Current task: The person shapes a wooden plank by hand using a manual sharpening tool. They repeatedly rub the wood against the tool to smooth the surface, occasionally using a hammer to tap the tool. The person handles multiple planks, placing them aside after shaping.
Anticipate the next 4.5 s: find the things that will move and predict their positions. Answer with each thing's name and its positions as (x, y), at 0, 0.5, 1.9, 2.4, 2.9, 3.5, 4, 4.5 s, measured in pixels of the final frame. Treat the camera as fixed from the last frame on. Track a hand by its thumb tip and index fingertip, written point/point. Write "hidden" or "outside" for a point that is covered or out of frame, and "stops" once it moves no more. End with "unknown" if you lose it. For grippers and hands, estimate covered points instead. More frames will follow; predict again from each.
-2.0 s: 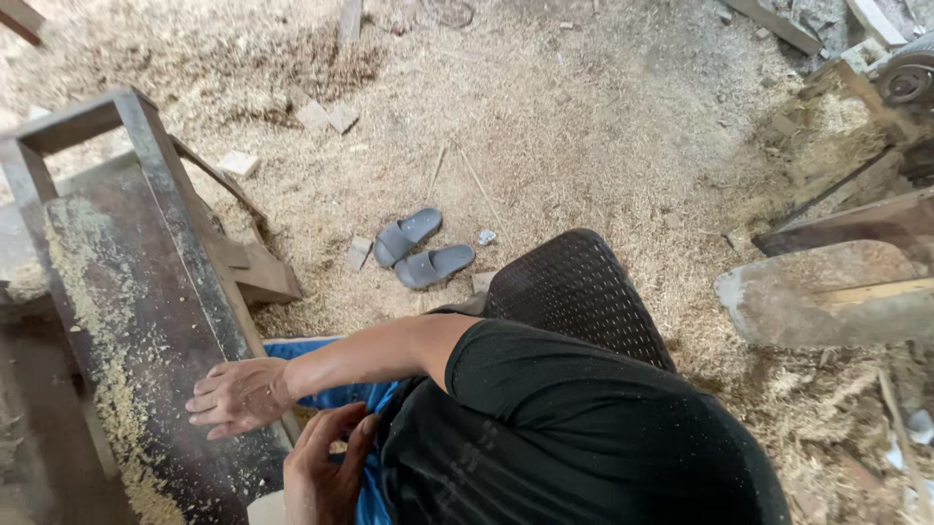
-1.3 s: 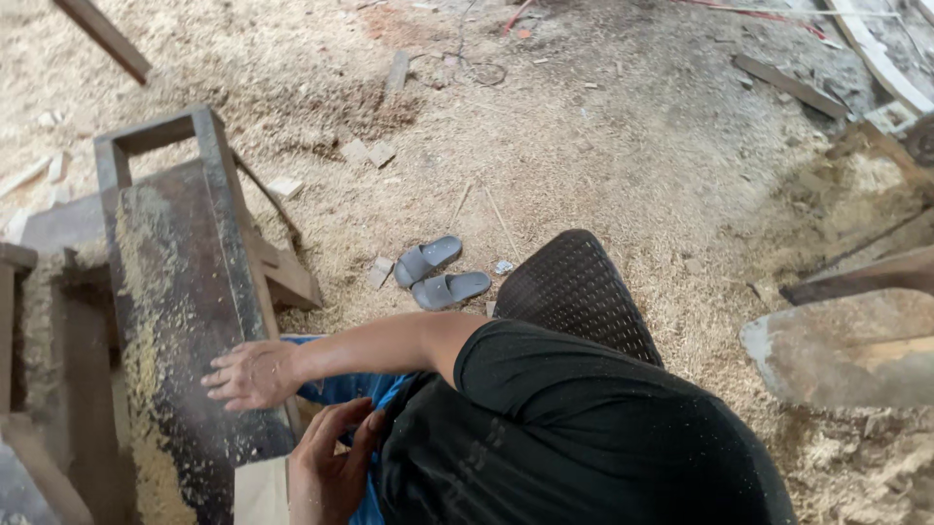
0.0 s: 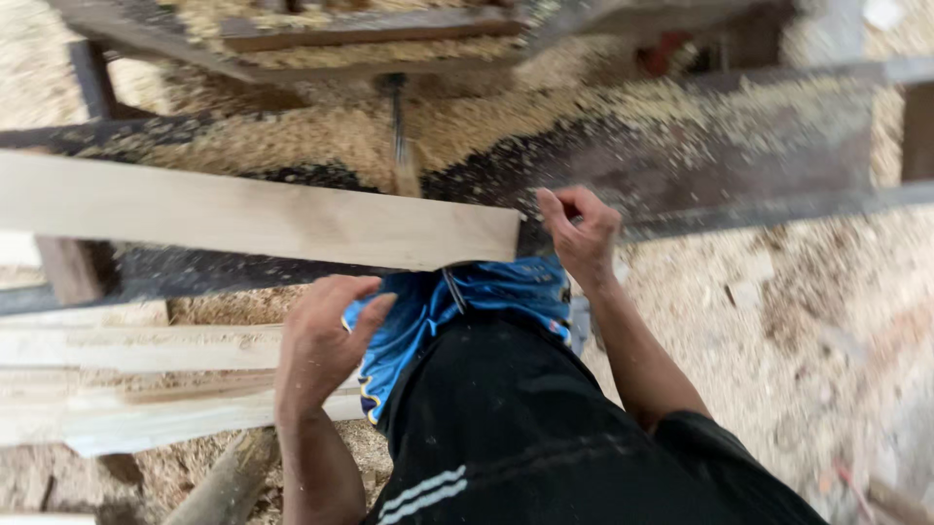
pale wooden plank: (233, 216) (239, 227) (235, 208) (253, 195) (253, 205) (254, 199) (251, 201) (246, 199)
left hand: (381, 295)/(369, 280) (400, 285)/(341, 213) (400, 249)/(342, 196) (406, 256)/(344, 192) (398, 258)/(339, 203) (398, 245)/(344, 197) (401, 247)/(342, 196) (403, 242)/(337, 188)
right hand: (550, 191)/(552, 205) (500, 226)/(517, 188) (517, 165)/(499, 172) (512, 154)/(502, 161) (499, 148)/(500, 162) (504, 142)/(504, 159) (505, 137)/(500, 152) (506, 135)/(502, 149)

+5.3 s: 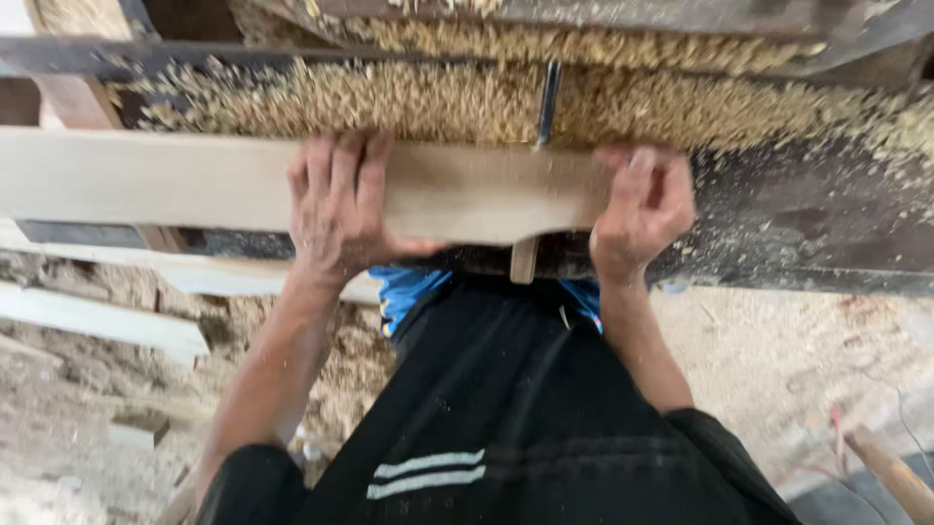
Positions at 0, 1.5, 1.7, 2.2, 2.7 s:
pale wooden plank: (248, 184) (200, 297) (205, 279) (217, 234) (233, 225)
left hand: (451, 246)/(383, 142) (401, 275)/(334, 273) (414, 281)/(343, 262) (444, 295)/(388, 200) (447, 298)/(387, 193)
right hand: (633, 168)/(616, 174) (546, 302)/(566, 282) (555, 296)/(574, 270) (580, 177)/(585, 168) (553, 116)/(556, 111)

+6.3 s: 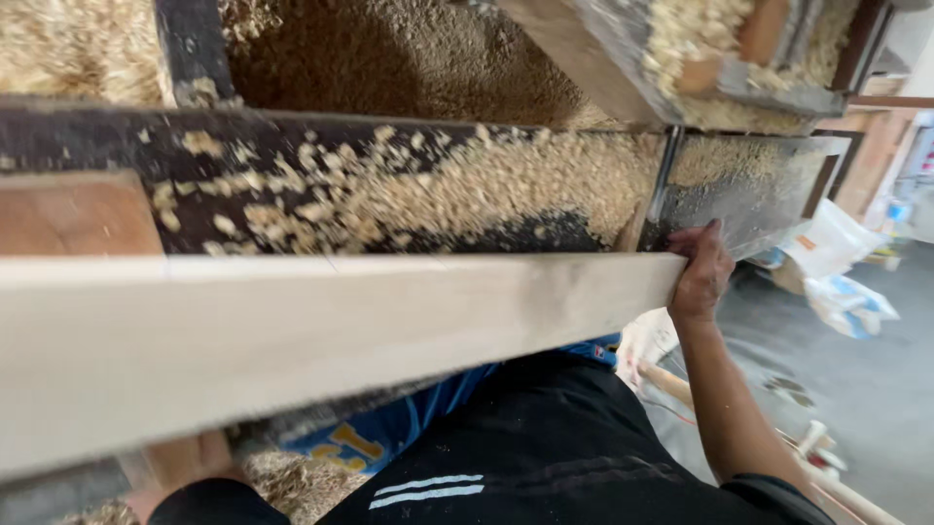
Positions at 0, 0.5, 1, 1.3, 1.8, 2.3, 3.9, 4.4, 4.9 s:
pale wooden plank: (292, 328) (410, 429) (410, 429) (410, 429) (450, 346) (455, 330) (250, 273) stops
claw hammer with black handle: hidden outside outside outside (854, 464) outside (769, 287) (913, 490) (913, 490)
small dark nail: hidden hidden hidden hidden hidden hidden (559, 402) (459, 310) (505, 332)
right hand: (719, 226)/(677, 240) (789, 309)/(755, 288) unknown

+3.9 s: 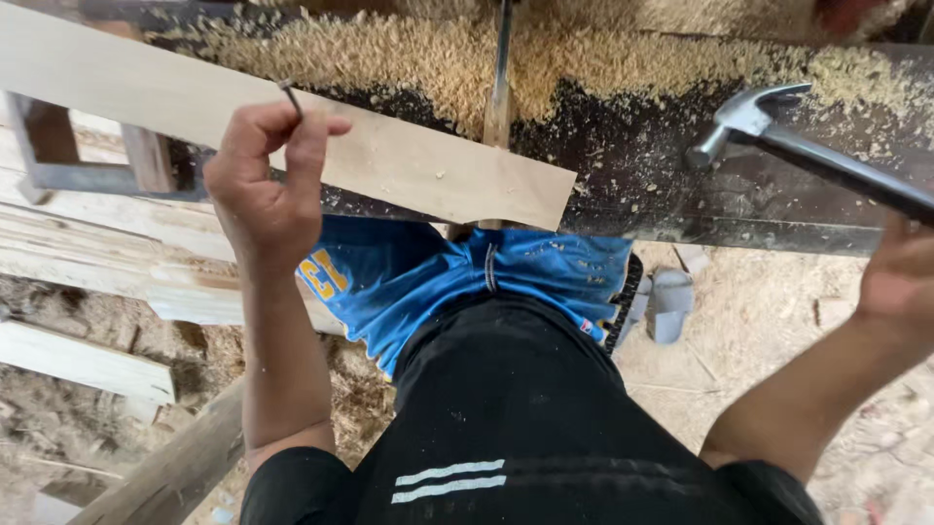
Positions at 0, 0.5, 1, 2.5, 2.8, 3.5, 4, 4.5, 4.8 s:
claw hammer with black handle: (817, 157) (687, 184) (687, 184) (736, 167) (725, 152) (692, 90) (687, 127) (597, 195) (544, 201)
small dark nail: (292, 101) (340, 128) (339, 118) hidden hidden hidden hidden (511, 133) (528, 129)
left hand: (319, 118)/(320, 127) (349, 140)/(343, 141) (358, 145)/(347, 130) (532, 95)/(526, 92) (530, 100)/(522, 95) (529, 85)/(518, 86) (493, 69)/(488, 65) (501, 155)/(504, 133) (511, 143)/(511, 135)
right hand: outside (615, 140)/(596, 163) (576, 73)/(570, 62) (696, 214)/(738, 203) (677, 196)/(722, 185) (625, 127)/(649, 74) (659, 141)/(690, 88) (655, 246)/(662, 209) (624, 246)/(669, 190)

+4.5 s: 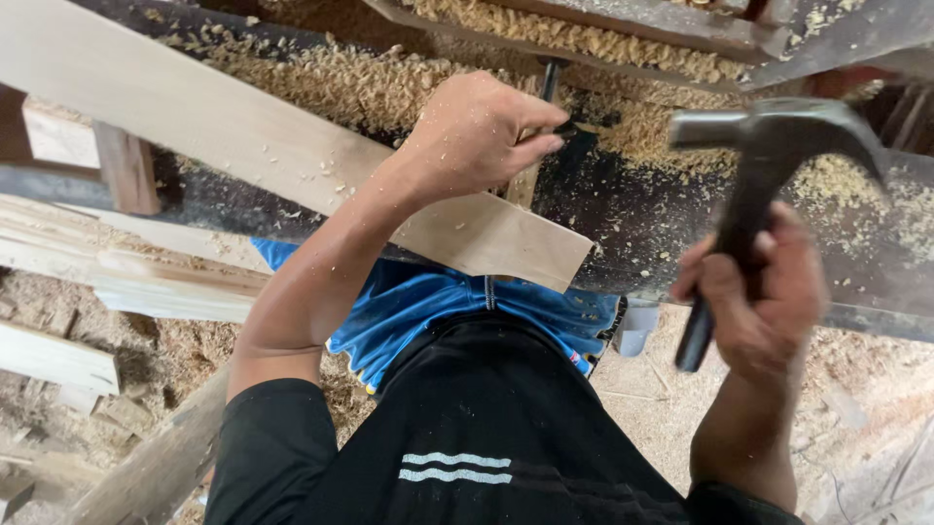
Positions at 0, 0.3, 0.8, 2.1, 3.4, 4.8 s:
pale wooden plank: (248, 131) (248, 131) (248, 131) (277, 115) (293, 124) (223, 59)
claw hammer with black handle: (747, 207) (706, 211) (728, 198) (783, 208) (653, 179) outside
small dark nail: (572, 124) (586, 121) (592, 105) hidden hidden hidden
left hand: (560, 146)/(564, 124) (567, 135)/(566, 126) (582, 126)/(578, 122) (421, 99)/(418, 96) (419, 97)/(413, 96) (382, 79)/(369, 66)
right hand: (714, 251)/(724, 214) (682, 249)/(749, 198) (644, 224)/(686, 176) (718, 252)/(807, 215) (669, 190)/(679, 110) outside

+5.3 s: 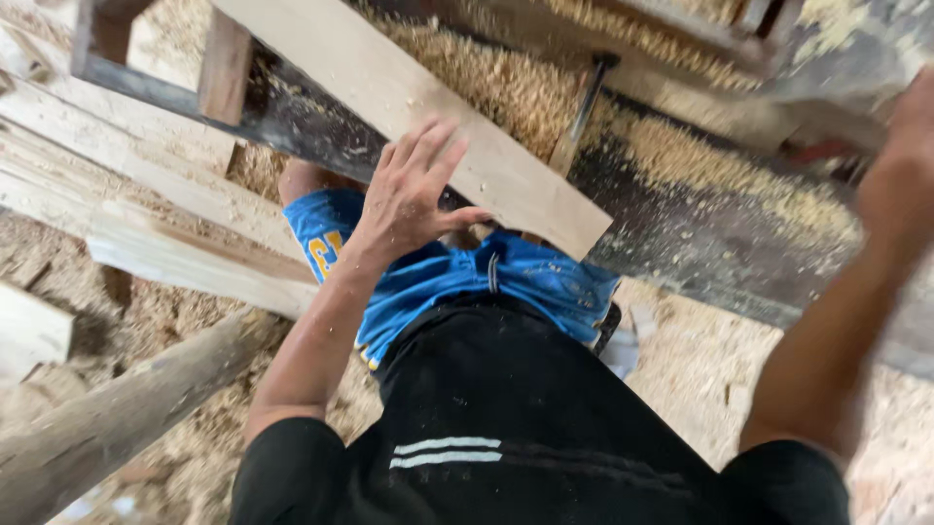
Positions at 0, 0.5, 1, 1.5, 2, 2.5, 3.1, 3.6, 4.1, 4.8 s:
pale wooden plank: (372, 82) (388, 98) (380, 127) (391, 117) (391, 109) (379, 114) (381, 115) (387, 108) (382, 110) (375, 127)
left hand: (483, 216)/(459, 143) (491, 237)/(500, 145) (492, 245)/(479, 162) (487, 225)/(475, 148) (491, 209)/(474, 142) (493, 206)/(469, 136) (493, 202)/(477, 138) (494, 203)/(475, 139) (495, 188)/(474, 132) (496, 215)/(478, 142)
right hand: (915, 100)/(903, 93) (592, 239)/(600, 220) (622, 204)/(617, 206) (623, 208)/(625, 200) (624, 199)/(627, 196) (629, 202)/(629, 194) (617, 210)/(622, 204) (624, 198)/(627, 196) (630, 190)/(633, 187) (622, 213)/(627, 211)

